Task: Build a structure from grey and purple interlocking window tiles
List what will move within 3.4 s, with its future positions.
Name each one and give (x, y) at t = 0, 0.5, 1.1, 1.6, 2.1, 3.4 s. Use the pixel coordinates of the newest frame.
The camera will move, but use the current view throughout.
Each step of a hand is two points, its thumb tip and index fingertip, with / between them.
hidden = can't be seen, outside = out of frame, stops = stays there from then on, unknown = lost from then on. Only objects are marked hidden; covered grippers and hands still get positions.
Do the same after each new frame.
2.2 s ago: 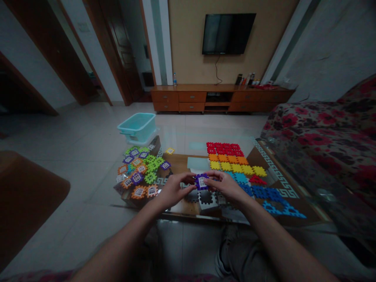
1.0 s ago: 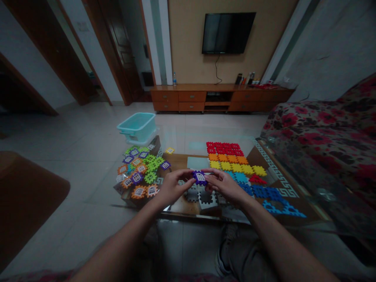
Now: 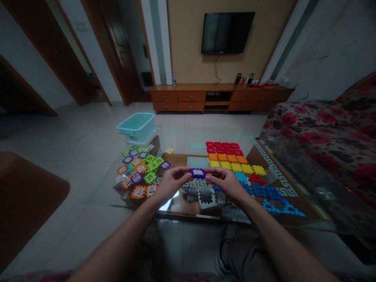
purple window tile piece: (197, 173) (198, 173) (197, 173) (198, 174) (198, 183) (195, 188)
left hand: (194, 175)/(193, 171) (194, 176)/(192, 170) (193, 176)/(192, 170) (194, 178)/(194, 171) (191, 191)/(193, 181) (188, 195)/(191, 187)
right hand: (205, 177)/(203, 172) (205, 178)/(204, 172) (205, 180)/(203, 172) (206, 179)/(204, 173) (206, 186)/(203, 179) (204, 192)/(199, 184)

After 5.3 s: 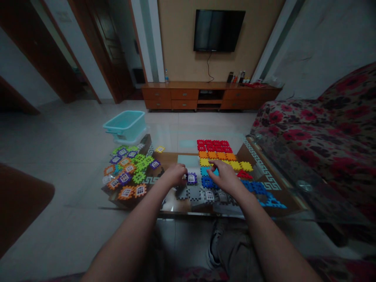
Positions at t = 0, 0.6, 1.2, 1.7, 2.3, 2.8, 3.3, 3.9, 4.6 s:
purple window tile: (154, 164) (154, 164) (154, 164) (154, 164) (154, 164) (154, 164) (154, 164) (157, 164) (169, 166)
right hand: (209, 169)/(208, 162) (209, 172)/(208, 164) (208, 172)/(207, 165) (208, 173)/(207, 166) (208, 174)/(207, 169) (208, 175)/(207, 170) (208, 175)/(207, 171) stops

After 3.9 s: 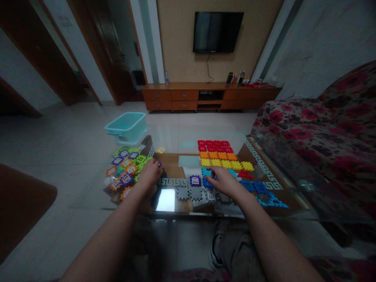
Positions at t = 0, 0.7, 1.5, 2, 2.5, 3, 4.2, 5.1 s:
purple window tile: (159, 164) (171, 166) (190, 169) (191, 173) (193, 175) (194, 175) (194, 177) (198, 164)
purple window tile: (126, 179) (126, 179) (126, 179) (126, 179) (126, 179) (126, 179) hidden (174, 169)
lime green interlocking tile: hidden hidden (164, 165) (164, 165) (164, 165) (158, 162) stops
left hand: (160, 169)/(159, 168) (160, 167)/(162, 166) (192, 175)/(189, 171) (194, 178)/(193, 175) (190, 172)/(188, 172) (173, 173)/(167, 171) unknown
right hand: (207, 176)/(206, 170) (207, 177)/(206, 170) (198, 174)/(196, 172) (198, 175)/(197, 178) (198, 174)/(198, 179) (199, 174)/(199, 179) (200, 175)/(201, 179) (204, 165)/(204, 170)

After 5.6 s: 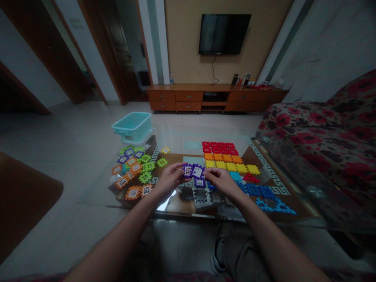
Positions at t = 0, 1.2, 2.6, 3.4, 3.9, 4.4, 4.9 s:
purple window tile: (198, 172) (198, 177) (196, 180) (195, 181) (194, 184) (193, 186) (197, 176)
purple window tile: (188, 171) (194, 177) (195, 179) (194, 180) (193, 184) (192, 185) (195, 176)
left hand: (187, 170)/(187, 165) (195, 188)/(196, 169) (188, 184)/(192, 176) (186, 185)/(190, 177) (185, 189)/(190, 180) (186, 192)/(189, 184) (193, 186)/(196, 179)
right hand: (203, 172)/(203, 177) (201, 175)/(200, 181) (200, 177)/(200, 182) (203, 186)/(200, 178) (202, 189)/(199, 181) (202, 189)/(198, 182) (197, 181)/(196, 167)

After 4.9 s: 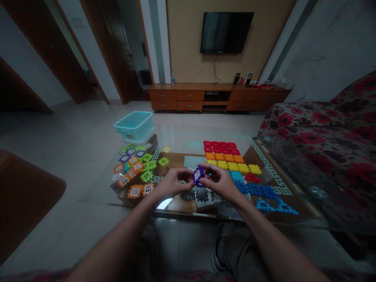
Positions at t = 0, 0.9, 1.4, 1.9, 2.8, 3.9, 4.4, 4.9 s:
purple window tile: (199, 175) (199, 178) (199, 179) (200, 179) (199, 180) (196, 177) (188, 181) (189, 181)
purple window tile: (197, 175) (197, 177) (197, 179) (197, 179) (197, 180) (195, 175) (188, 179) (189, 179)
left hand: (195, 185)/(198, 178) (195, 188)/(199, 180) (196, 191)/(198, 181) (196, 190)/(199, 181) (196, 191)/(199, 182) (190, 185)/(192, 178) (181, 182)/(182, 180) (183, 181)/(184, 179)
right hand: (199, 180)/(198, 166) (198, 183)/(198, 171) (198, 184)/(198, 172) (198, 185)/(198, 172) (198, 185)/(197, 172) (197, 182)/(198, 170) (204, 172)/(205, 165) (205, 172)/(204, 166)

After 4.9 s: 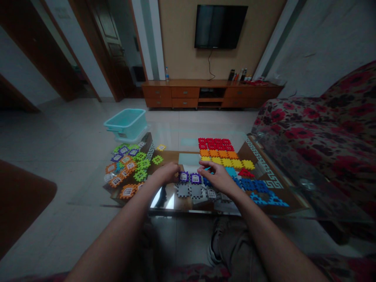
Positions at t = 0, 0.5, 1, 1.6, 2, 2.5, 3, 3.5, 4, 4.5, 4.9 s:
left hand: (177, 179)/(179, 177) (177, 180)/(180, 178) (177, 180)/(181, 177) (177, 181)/(181, 176) (177, 181)/(181, 176) (177, 181)/(182, 176) (176, 178)/(181, 172) (143, 156)/(140, 151) (126, 152)/(120, 149) (127, 153)/(126, 148) (126, 152)/(125, 148)
right hand: (199, 170)/(198, 163) (199, 170)/(198, 164) (198, 171)/(198, 166) (198, 172)/(196, 167) (198, 173)/(196, 169) (198, 173)/(196, 169) (198, 174)/(195, 170) (198, 175)/(195, 171) (196, 174)/(194, 171) stops

